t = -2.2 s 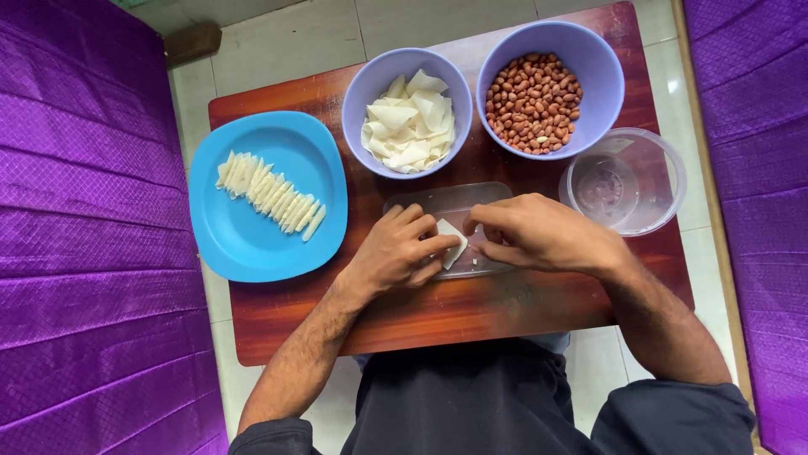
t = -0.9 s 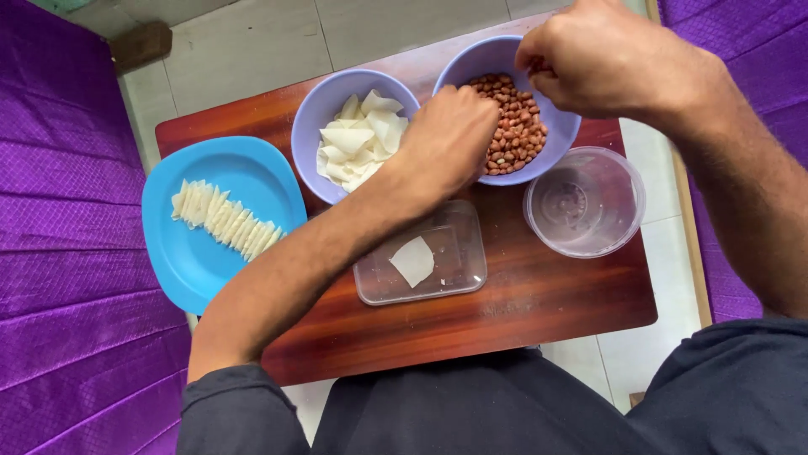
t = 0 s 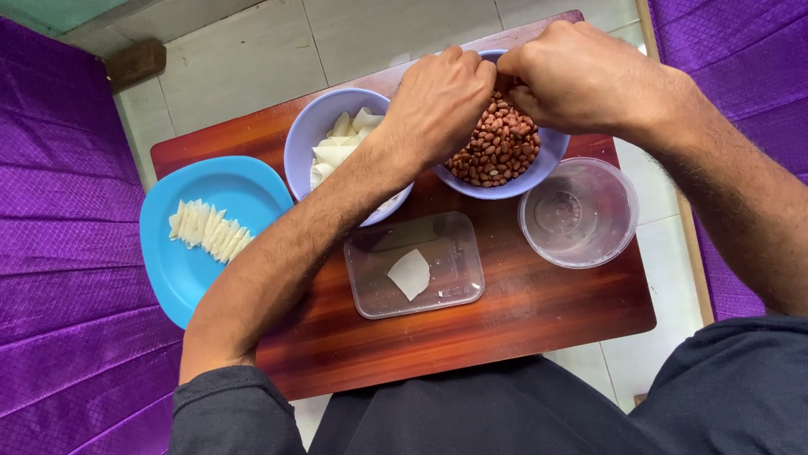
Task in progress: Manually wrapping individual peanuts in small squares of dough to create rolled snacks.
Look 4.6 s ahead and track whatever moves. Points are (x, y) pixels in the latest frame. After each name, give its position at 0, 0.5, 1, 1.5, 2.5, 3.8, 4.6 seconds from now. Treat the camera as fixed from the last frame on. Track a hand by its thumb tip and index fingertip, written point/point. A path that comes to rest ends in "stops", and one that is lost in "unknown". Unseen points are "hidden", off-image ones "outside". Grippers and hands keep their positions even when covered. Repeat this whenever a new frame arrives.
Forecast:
left hand: (479, 83)/(470, 82) (460, 75)/(449, 67) (450, 102)/(448, 98) (457, 130)/(459, 122) (478, 127)/(472, 127) (494, 108)/(490, 87) (480, 106)/(473, 111)
right hand: (531, 88)/(521, 88) (471, 152)/(448, 144) (513, 98)/(501, 96) (496, 95)/(515, 89) (521, 89)/(503, 90) (528, 106)/(510, 87) (529, 126)/(514, 95)

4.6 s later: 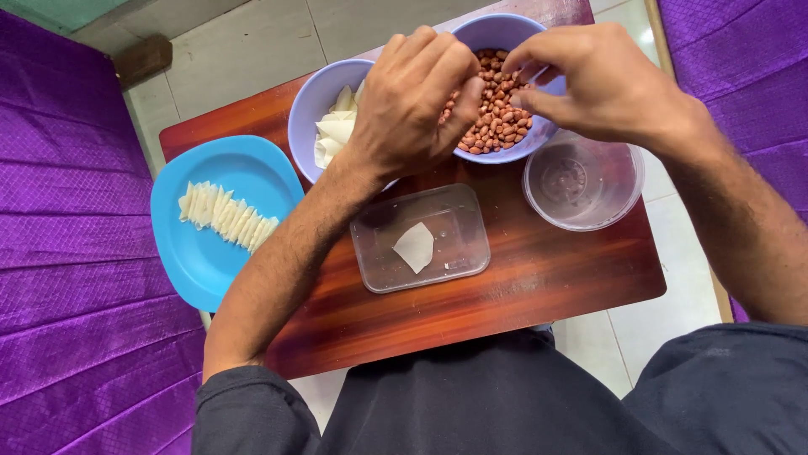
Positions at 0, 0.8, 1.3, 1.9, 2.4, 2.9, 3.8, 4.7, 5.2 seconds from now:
small white dough square: (415, 246) (415, 246) (415, 246) (411, 246) (406, 242) (400, 233) (407, 248) (404, 246) (405, 233)
reddish-brown peanut: hidden hidden (432, 149) (417, 223) hidden hidden hidden hidden hidden
left hand: (475, 74)/(468, 80) (434, 98)/(419, 98) (435, 155)/(423, 155) (404, 250)/(406, 247) (406, 254)/(403, 248) (399, 246)/(398, 240) (413, 259)/(398, 260) (391, 247)/(402, 244) (392, 242)/(398, 238)
right hand: (527, 98)/(511, 68) (519, 78)/(499, 63) (448, 152)/(432, 146) (429, 232)/(420, 223) (419, 237)/(416, 233) (418, 239)/(410, 240) (422, 230)/(411, 227) (426, 236)/(416, 235) (425, 233)/(418, 233)

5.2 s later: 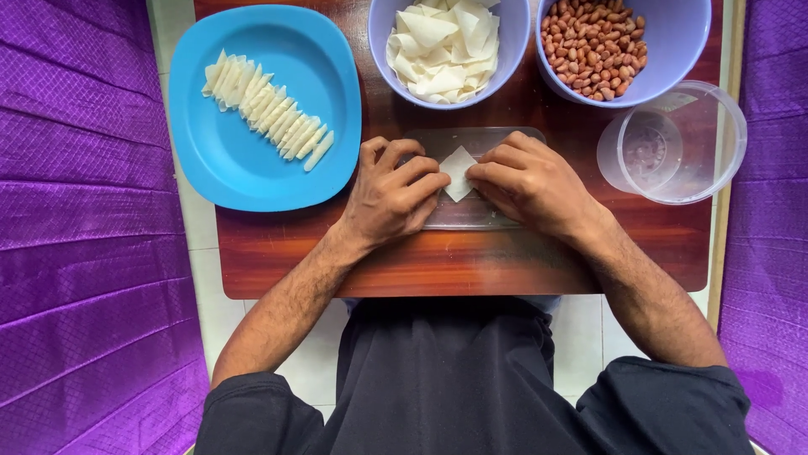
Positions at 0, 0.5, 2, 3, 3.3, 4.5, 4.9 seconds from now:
left hand: (438, 181)/(446, 179) (444, 182)/(446, 179) (448, 187)/(445, 189) stops
right hand: (478, 178)/(472, 175) (463, 192)/(463, 188) (459, 191)/(461, 188) (460, 188)/(462, 185) (460, 185)/(467, 183) (454, 197)/(458, 190) (454, 195)/(460, 190)

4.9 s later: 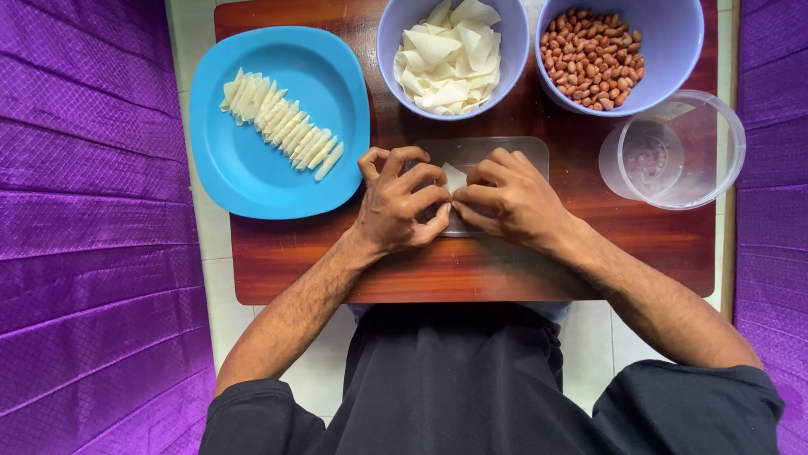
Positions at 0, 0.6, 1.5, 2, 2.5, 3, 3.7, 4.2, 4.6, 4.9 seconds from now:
small white dough square: (453, 182) (450, 178) (448, 176) (449, 174) (449, 176) (447, 178) (445, 179) (460, 171) (471, 205) (469, 206)
left hand: (447, 197)/(443, 200) (446, 193)/(441, 196) (445, 191)/(441, 191) (444, 185)/(442, 188) (445, 183)/(444, 182) (443, 182)/(442, 181) (442, 182)/(439, 180) (456, 210)/(456, 201) (482, 226)/(487, 207) (487, 221)/(484, 212)
right hand: (456, 203)/(462, 198) (458, 199)/(456, 192) (458, 193)/(456, 185) (457, 190)/(456, 182) (457, 188)/(456, 180) (456, 188)/(457, 180) (455, 181)/(454, 178) (479, 176)/(477, 175) (493, 210)/(493, 210) (497, 208)/(493, 210)

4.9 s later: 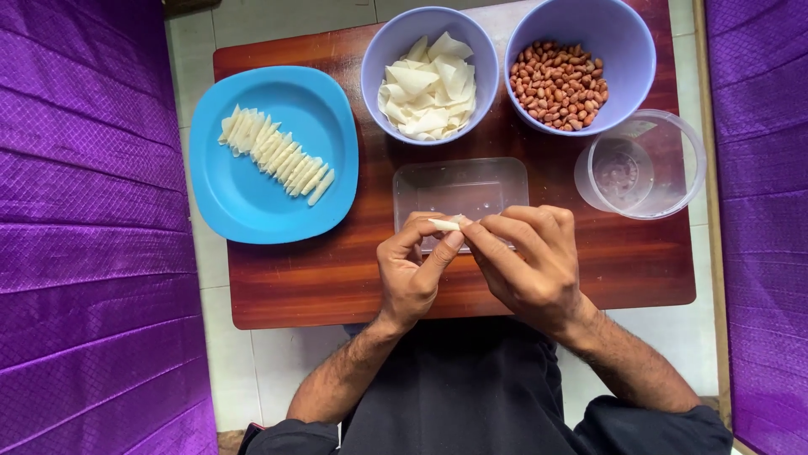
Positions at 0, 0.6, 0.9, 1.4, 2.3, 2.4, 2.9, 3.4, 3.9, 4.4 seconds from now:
small white dough square: (446, 225) (449, 219) (450, 224) (448, 219) (451, 204) (451, 202) (457, 202) (439, 207) stops
left hand: (465, 238)/(462, 229) (465, 234)/(461, 231) (471, 239)/(465, 234) (470, 235)/(463, 211) (450, 209)/(447, 199) (448, 208)/(445, 198) (442, 207)/(439, 201) (447, 213)/(439, 188) stops
right hand: (471, 226)/(467, 228) (476, 233)/(467, 229) (473, 229)/(468, 228) (470, 217)/(470, 222) (458, 198)/(458, 205) (460, 200)/(458, 204) (457, 214)/(453, 198) stops

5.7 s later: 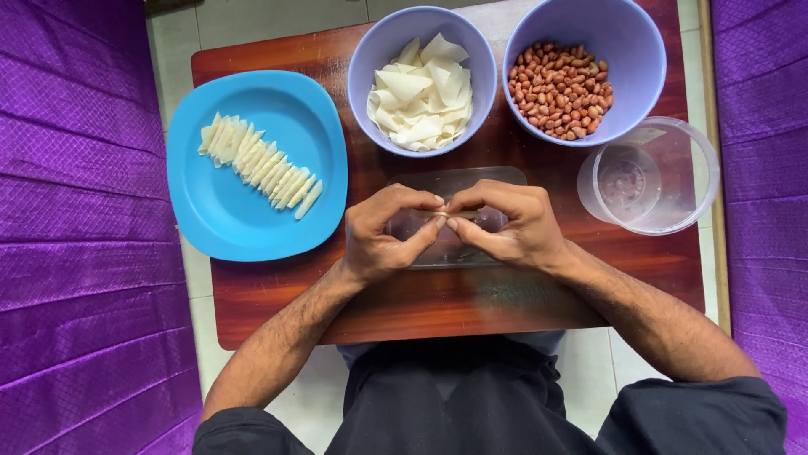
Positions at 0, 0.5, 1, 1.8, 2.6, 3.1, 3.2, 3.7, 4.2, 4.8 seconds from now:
small white dough square: (443, 214) (466, 195) (462, 210) (444, 212) (435, 211) (431, 204) (432, 205) (449, 209) (457, 210) (449, 214)
left hand: (441, 215)/(439, 206) (423, 204)/(422, 201) (445, 215)/(444, 211) (440, 219)/(439, 208) (441, 220)/(438, 208) (435, 212)/(430, 204) (436, 215)/(431, 204) (441, 217)/(434, 207) (446, 219)/(443, 213) (438, 217)/(434, 213)
right hand: (454, 218)/(449, 212) (473, 200)/(472, 197) (458, 216)/(458, 212) (453, 213)/(453, 213) (456, 212)/(451, 210) (455, 212)/(453, 193) (460, 208)/(456, 205) (454, 217)/(446, 203) (459, 217)/(454, 207) (460, 216)/(455, 210)

